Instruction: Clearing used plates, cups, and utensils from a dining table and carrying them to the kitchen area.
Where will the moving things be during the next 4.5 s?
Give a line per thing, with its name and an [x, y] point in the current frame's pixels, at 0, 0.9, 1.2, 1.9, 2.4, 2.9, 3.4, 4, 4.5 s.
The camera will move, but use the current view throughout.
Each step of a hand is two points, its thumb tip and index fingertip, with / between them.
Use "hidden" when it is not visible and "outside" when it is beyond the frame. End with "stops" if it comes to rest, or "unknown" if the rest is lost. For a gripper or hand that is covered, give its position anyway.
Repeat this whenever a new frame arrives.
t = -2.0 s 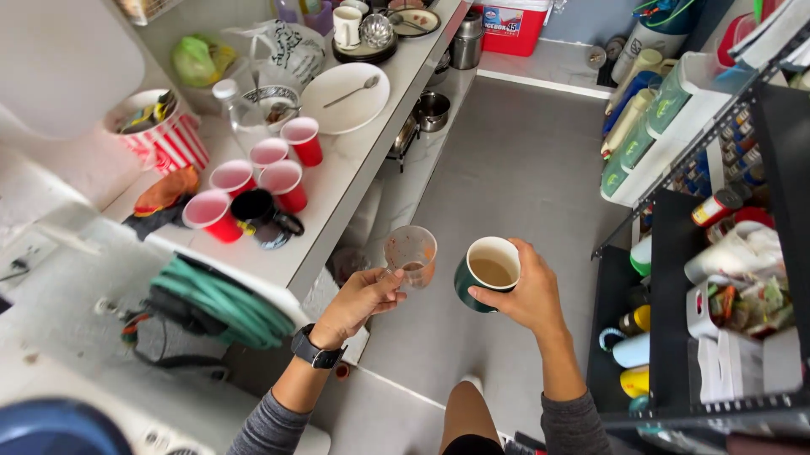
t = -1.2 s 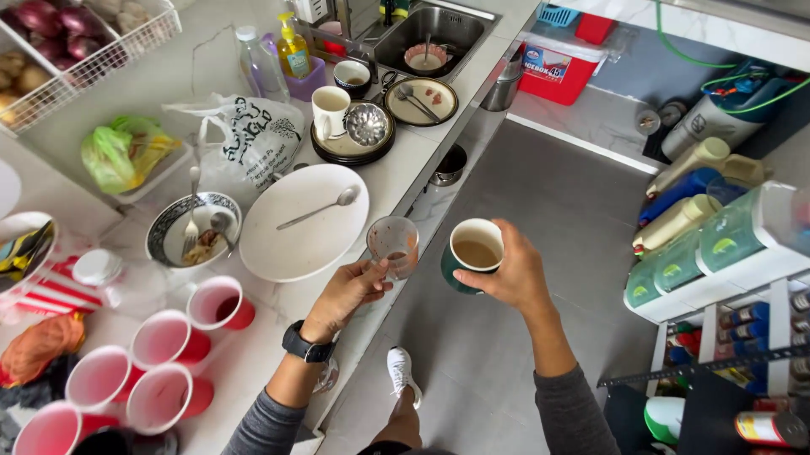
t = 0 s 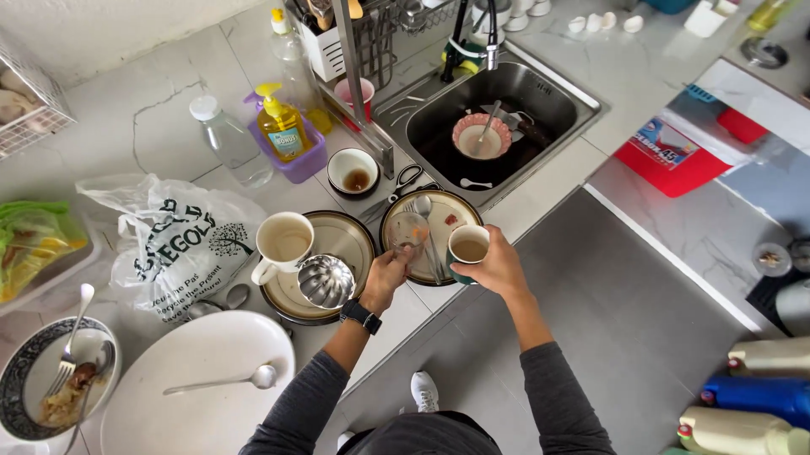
dark green mug with cream interior: [467, 252] [452, 227] [452, 227] hidden hidden hidden hidden hidden hidden
left hand: [409, 247]/[410, 262] [407, 236]/[390, 247] [371, 218]/[343, 209] outside outside unknown
right hand: [452, 266]/[484, 226] [450, 223]/[479, 184] [465, 163]/[472, 147] outside outside unknown

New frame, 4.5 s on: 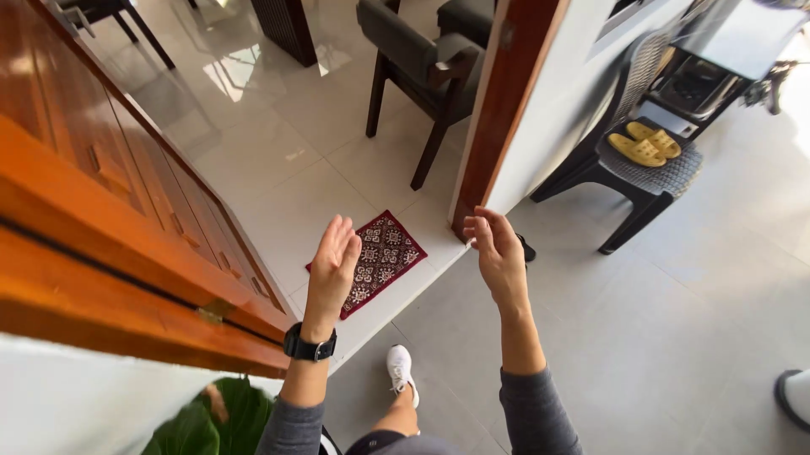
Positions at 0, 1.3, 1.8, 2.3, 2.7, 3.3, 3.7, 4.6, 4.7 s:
left hand: [355, 238]/[338, 214] outside outside outside outside outside outside outside outside
right hand: [480, 222]/[474, 212] outside outside outside outside outside outside outside outside

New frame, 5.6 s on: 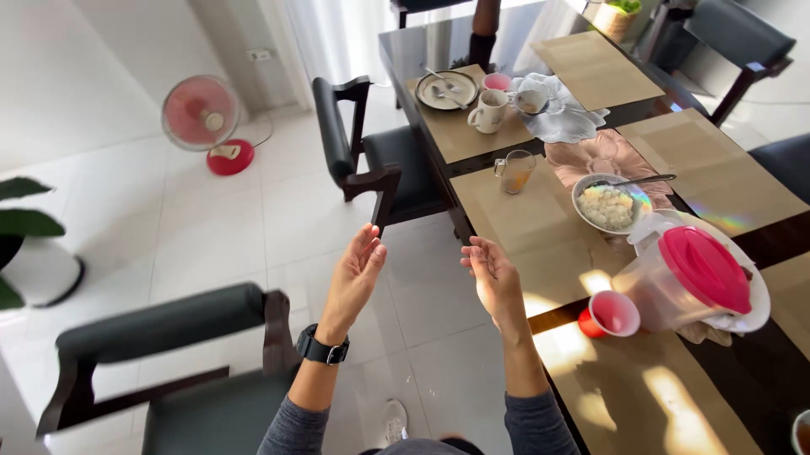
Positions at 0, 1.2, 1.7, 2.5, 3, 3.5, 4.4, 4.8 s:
dark-rimmed cream plate with fork and spoon: [445, 90] [445, 90] [445, 107] [432, 76] [446, 49] [468, 56] [596, 210] [675, 426]
white mug with lettering: [490, 110] [490, 110] [490, 110] [490, 110] [496, 126] [497, 136] [591, 356] outside
left hand: [382, 250]/[370, 224] [425, 64]/[420, 68] [432, 84]/[425, 99] [410, 61]/[416, 80] [419, 23]/[428, 49] [442, 24]/[453, 50] [598, 139]/[608, 178] [721, 340]/[699, 384]
right hand: [475, 245]/[470, 237] [448, 105]/[446, 110] [453, 134]/[452, 138] [451, 91]/[453, 92] [496, 119]/[504, 137] [501, 135]/[497, 145] [587, 374]/[602, 387] outside

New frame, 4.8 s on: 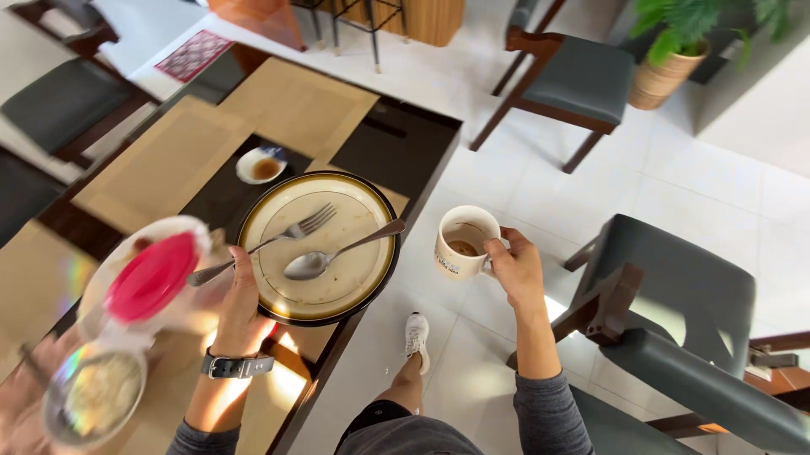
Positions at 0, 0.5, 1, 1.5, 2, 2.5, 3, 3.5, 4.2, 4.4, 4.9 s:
dark-rimmed cream plate with fork and spoon: [318, 248] [419, 87] [464, 23] outside outside outside outside outside outside outside outside
white mug with lettering: [466, 243] [517, 125] [548, 30] outside outside outside outside outside outside outside outside
left hand: [231, 250]/[274, 247] [363, 74]/[387, 87] [420, 16]/[432, 32] outside outside outside outside outside outside outside outside
right hand: [491, 243]/[491, 231] [541, 118]/[541, 117] [571, 15]/[566, 17] outside outside outside outside outside outside outside outside

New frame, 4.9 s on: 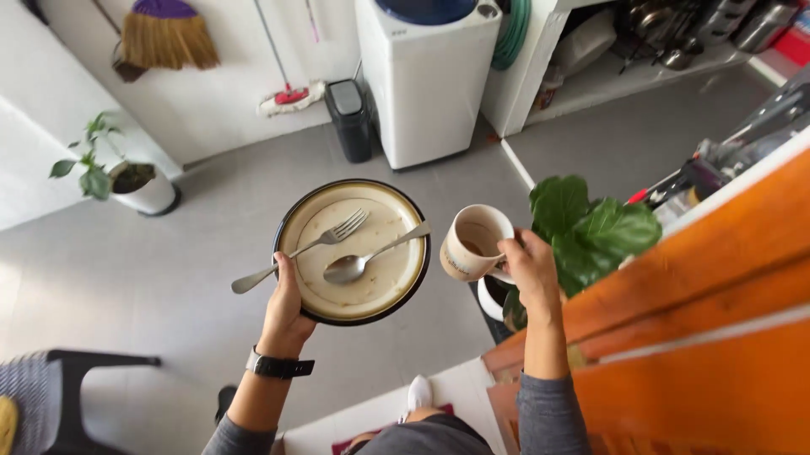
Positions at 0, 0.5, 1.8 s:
dark-rimmed cream plate with fork and spoon: [352, 252] [401, 126] outside
white mug with lettering: [475, 243] [496, 140] [648, 16]
left hand: [279, 253]/[309, 243] [352, 110]/[371, 117] outside
right hand: [508, 240]/[503, 233] [518, 133]/[516, 132] [664, 12]/[667, 18]

